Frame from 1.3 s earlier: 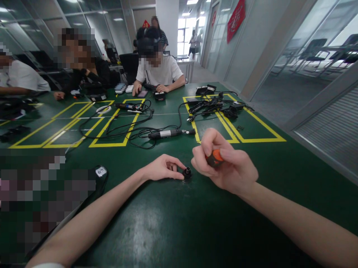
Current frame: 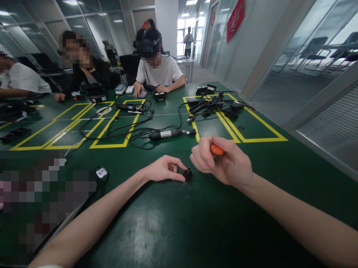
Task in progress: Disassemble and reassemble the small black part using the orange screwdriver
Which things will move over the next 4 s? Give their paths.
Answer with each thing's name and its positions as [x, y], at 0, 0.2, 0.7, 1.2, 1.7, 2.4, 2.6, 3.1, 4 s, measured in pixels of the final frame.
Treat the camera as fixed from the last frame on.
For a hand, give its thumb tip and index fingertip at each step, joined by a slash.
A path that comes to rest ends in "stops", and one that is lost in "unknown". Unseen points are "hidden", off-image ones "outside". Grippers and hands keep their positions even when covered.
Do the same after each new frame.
orange and black screwdriver: [216, 150] [216, 150] [218, 149] [218, 151] [209, 149] [207, 154] [217, 154] [208, 154] [210, 150]
right hand: [210, 134]/[213, 164] [217, 136]/[213, 153] [221, 132]/[214, 153] [226, 139]/[213, 160] [184, 162]/[195, 165] [195, 174]/[194, 166] [192, 171]/[195, 167] [195, 174]/[192, 169] [196, 171]/[193, 163]

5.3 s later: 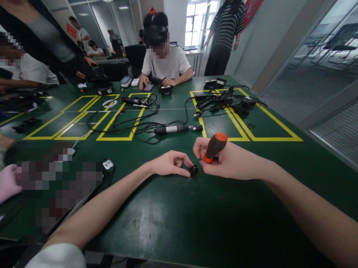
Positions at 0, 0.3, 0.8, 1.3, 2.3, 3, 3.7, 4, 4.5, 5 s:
orange and black screwdriver: [215, 147] [222, 151] [223, 153] [225, 152] [221, 150] [211, 145] [224, 150] [216, 150] [219, 150] [220, 153]

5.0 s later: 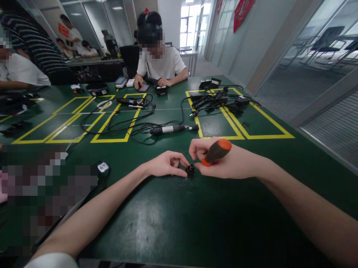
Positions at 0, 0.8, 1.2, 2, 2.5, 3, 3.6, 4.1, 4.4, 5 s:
orange and black screwdriver: [216, 152] [212, 149] [208, 146] [212, 148] [214, 148] [222, 150] [216, 147] [218, 148] [222, 149] [217, 146]

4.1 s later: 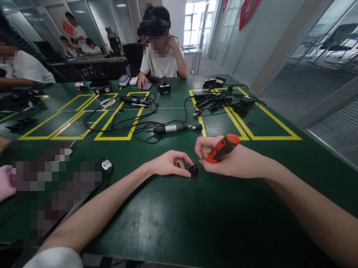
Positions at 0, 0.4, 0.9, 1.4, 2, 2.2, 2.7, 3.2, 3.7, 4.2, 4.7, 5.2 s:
orange and black screwdriver: [223, 148] [227, 149] [222, 146] [220, 149] [221, 152] [219, 155] [216, 154] [217, 149] [212, 144] [211, 143] [211, 147] [218, 150]
left hand: [192, 179]/[193, 168] [194, 179]/[194, 169] [194, 179]/[194, 169] [194, 179]/[194, 170] [192, 175]/[196, 167] [193, 173]/[197, 166] [193, 173]/[195, 167] [193, 174]/[195, 167] [195, 166]/[194, 167] [197, 163]/[193, 168] [199, 163]/[193, 168] [202, 163]/[200, 167]
right hand: [201, 167]/[203, 162] [202, 168]/[203, 163] [202, 167]/[198, 160] [201, 170]/[200, 162] [201, 171]/[199, 161] [204, 172]/[205, 166] [204, 177]/[206, 168] [199, 170]/[202, 163] [202, 161]/[199, 162] [203, 158]/[199, 164] [204, 162]/[199, 168] [204, 165]/[202, 170]

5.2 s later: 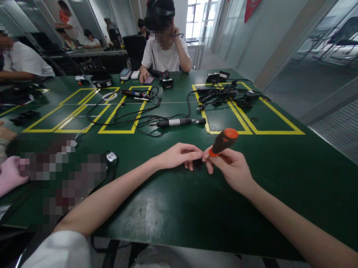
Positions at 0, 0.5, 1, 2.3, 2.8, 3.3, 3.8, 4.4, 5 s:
orange and black screwdriver: [223, 141] [226, 141] [223, 144] [232, 148] [232, 145] [225, 140] [230, 140] [228, 145] [222, 144]
left hand: [206, 155]/[204, 160] [204, 155]/[199, 163] [203, 154]/[198, 163] [203, 156]/[197, 161] [204, 155]/[197, 162] [203, 153]/[196, 162] [203, 153]/[197, 161] [203, 152]/[197, 161] [199, 150]/[197, 160]

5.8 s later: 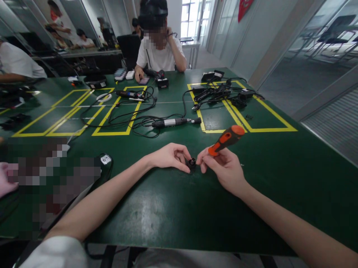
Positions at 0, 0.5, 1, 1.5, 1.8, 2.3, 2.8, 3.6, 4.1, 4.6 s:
left hand: [191, 176]/[189, 163] [192, 175]/[189, 164] [192, 175]/[186, 164] [193, 175]/[187, 164] [193, 175]/[187, 164] [193, 175]/[188, 164] [192, 175]/[198, 163] [195, 174]/[197, 162] [199, 168]/[197, 160] [195, 154]/[197, 158]

